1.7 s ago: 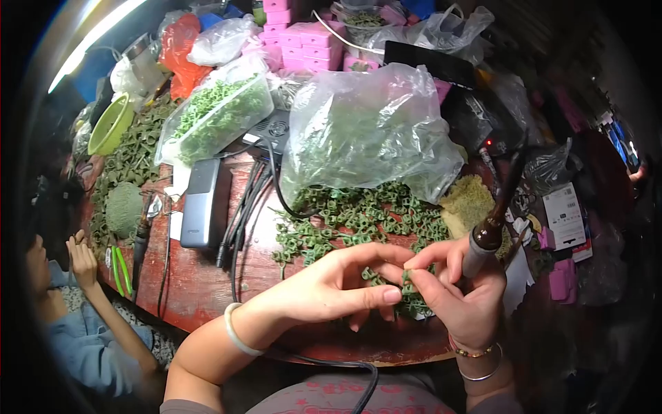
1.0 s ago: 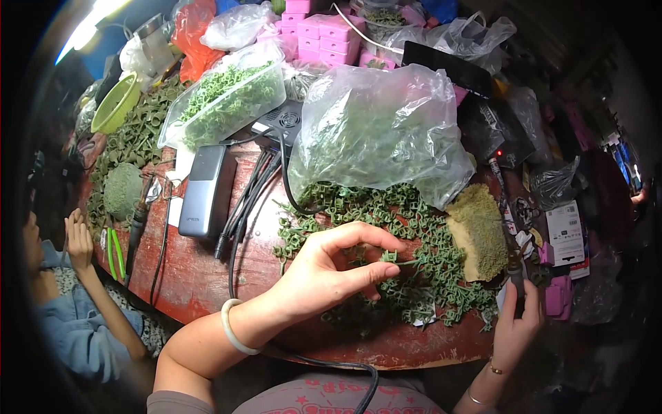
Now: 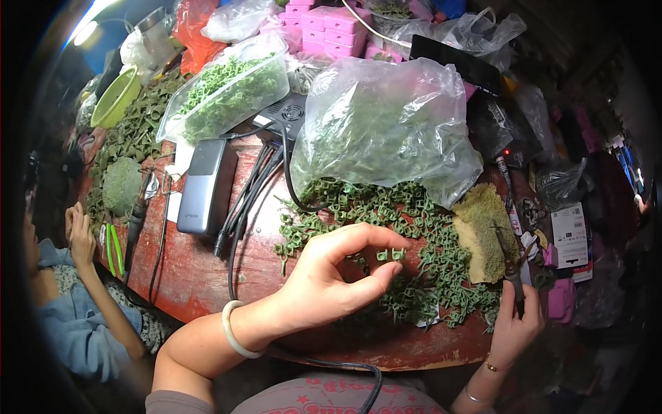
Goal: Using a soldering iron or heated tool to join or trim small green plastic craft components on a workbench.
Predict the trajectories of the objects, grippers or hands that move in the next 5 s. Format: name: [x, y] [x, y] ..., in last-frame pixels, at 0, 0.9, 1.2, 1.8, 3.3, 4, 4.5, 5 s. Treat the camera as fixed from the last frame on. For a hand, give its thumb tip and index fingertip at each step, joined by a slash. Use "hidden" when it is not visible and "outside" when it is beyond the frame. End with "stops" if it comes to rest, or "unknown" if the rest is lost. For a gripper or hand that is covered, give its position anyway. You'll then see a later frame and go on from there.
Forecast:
soldering iron: [512, 271] [447, 296] [446, 294] [517, 268] [495, 265] [474, 253] [421, 252] [413, 268]
small green plastic piece: [391, 255] [393, 259] [392, 260] [393, 262] [405, 278] [403, 277] [409, 294] [411, 304]
left hand: [392, 269]/[403, 244] [385, 271]/[408, 245] [387, 273]/[407, 246] [387, 273]/[406, 246] [398, 291]/[408, 270] [395, 285]/[402, 260] [396, 297]/[403, 273] [396, 302]/[402, 275]
right hand: [507, 284]/[519, 286] [438, 306]/[463, 298] [437, 305]/[461, 297] [513, 281]/[522, 286] [464, 288]/[479, 280] [449, 287]/[468, 273] [422, 290]/[437, 272] [425, 296]/[441, 277]

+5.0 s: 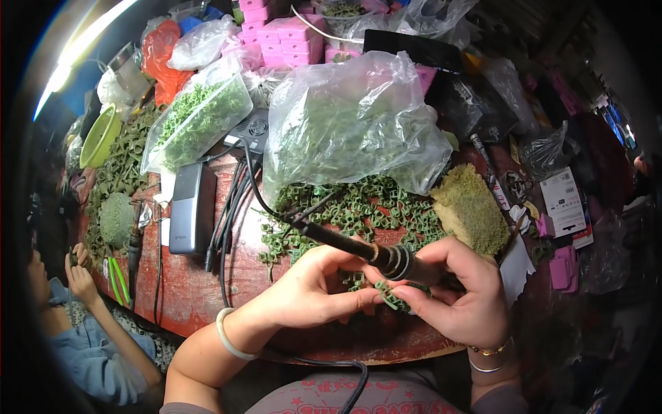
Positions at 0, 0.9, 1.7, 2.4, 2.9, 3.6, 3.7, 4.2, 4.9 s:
soldering iron: [387, 260] [486, 236] [441, 283] [435, 282] [509, 261] [440, 280] stops
small green plastic piece: [391, 296] [369, 271] [375, 258] [375, 257] [378, 261] [375, 257] stops
left hand: [377, 295]/[379, 269] [364, 281]/[371, 258] [364, 267]/[369, 247] [364, 267]/[369, 247] [368, 267]/[376, 247] stops
right hand: [403, 286]/[416, 266] [476, 257]/[489, 251] [435, 296]/[457, 286] [428, 296]/[453, 287] [504, 273]/[515, 274] [431, 293]/[456, 285] stops

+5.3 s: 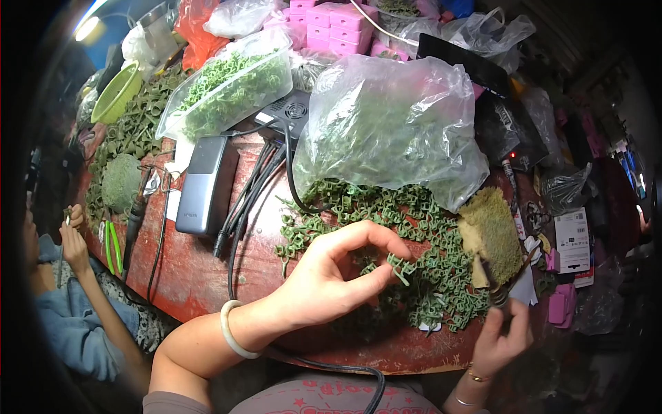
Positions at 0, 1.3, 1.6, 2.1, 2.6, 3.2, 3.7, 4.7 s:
soldering iron: [498, 294] [449, 297] [446, 295] [450, 296] [464, 285] [461, 272] [514, 274] [452, 300]
small green plastic piece: [400, 267] [383, 257] [383, 257] [383, 256] [400, 276] [405, 281] [395, 271] hidden
left hand: [390, 271]/[401, 252] [394, 267]/[389, 245] unknown
right hand: [489, 305]/[501, 304] [436, 311]/[464, 306] [436, 310]/[463, 305] [438, 309]/[465, 306] [424, 307]/[455, 296] [426, 297]/[448, 290] [509, 291]/[519, 293] [440, 313]/[465, 311]

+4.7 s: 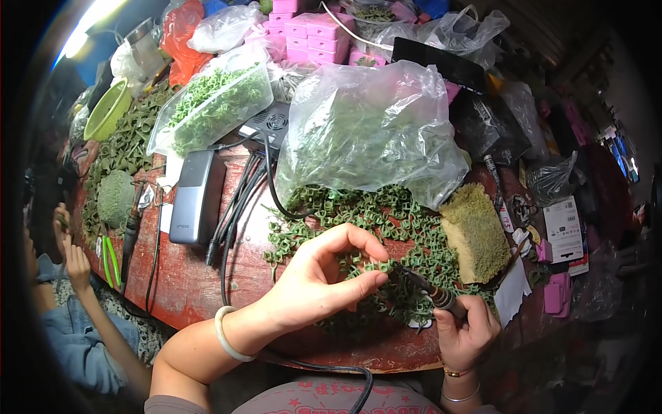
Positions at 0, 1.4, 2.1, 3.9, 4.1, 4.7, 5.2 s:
soldering iron: [441, 297] [394, 235] [449, 225] [430, 296] stops
small green plastic piece: hidden [361, 324] [355, 275] [349, 272] stops
small green plastic piece: hidden hidden [392, 276] [384, 258] stops
right hand: [429, 310]/[455, 307] [407, 269]/[417, 258] [424, 273]/[436, 268] [423, 310]/[448, 306] stops

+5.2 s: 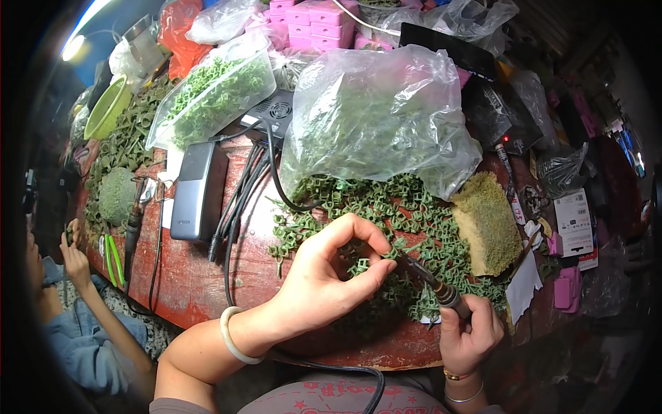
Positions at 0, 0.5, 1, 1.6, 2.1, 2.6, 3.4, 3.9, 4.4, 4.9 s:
soldering iron: [446, 294] [443, 290] [516, 263] [445, 261] [489, 264] [468, 298] [448, 293] [445, 291] stops
small green plastic piece: [397, 250] [398, 251] [400, 258] [408, 271] [397, 271] [381, 254] stops
left hand: [389, 265]/[381, 250] [390, 266]/[382, 251] [392, 269]/[386, 249] [396, 281]/[397, 256] [394, 281]/[402, 256] [385, 267]/[393, 242] [389, 268]/[394, 244] [388, 266]/[394, 243] [388, 267]/[395, 245] [390, 271]/[401, 249]
right hand: [434, 308]/[460, 302] [434, 306]/[460, 301] [520, 279]/[528, 285] [422, 288]/[437, 273] [480, 284]/[499, 275] [458, 309]/[481, 301] [436, 305]/[464, 299] stops

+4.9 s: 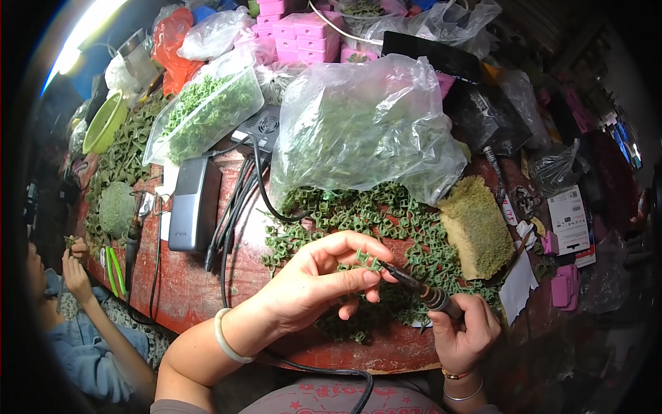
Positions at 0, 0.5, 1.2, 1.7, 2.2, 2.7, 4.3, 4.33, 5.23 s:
soldering iron: [432, 297] [505, 271] [430, 273] [514, 263] [414, 246] [459, 258] [458, 292] [447, 297] [517, 275]
small green plastic piece: hidden hidden [352, 290] [337, 264] [348, 297] [354, 321] [357, 325] [356, 327] [350, 286]
small green plastic piece: [368, 261] [387, 274] [398, 289] [369, 259] hidden hidden hidden hidden hidden
left hand: [376, 277]/[388, 255] [377, 283]/[390, 263] [391, 307]/[399, 280] [372, 276]/[375, 254] [382, 327]/[383, 319] [380, 346]/[383, 340] [384, 346]/[389, 339] [381, 351]/[386, 345] [389, 296]/[396, 274]
right hand: [423, 311]/[452, 303] [493, 289]/[503, 295] [414, 301]/[421, 286] [514, 283]/[524, 280] [420, 278]/[438, 269] [445, 284]/[462, 276] [450, 311]/[468, 299] [442, 312]/[459, 302] [505, 294]/[516, 290]

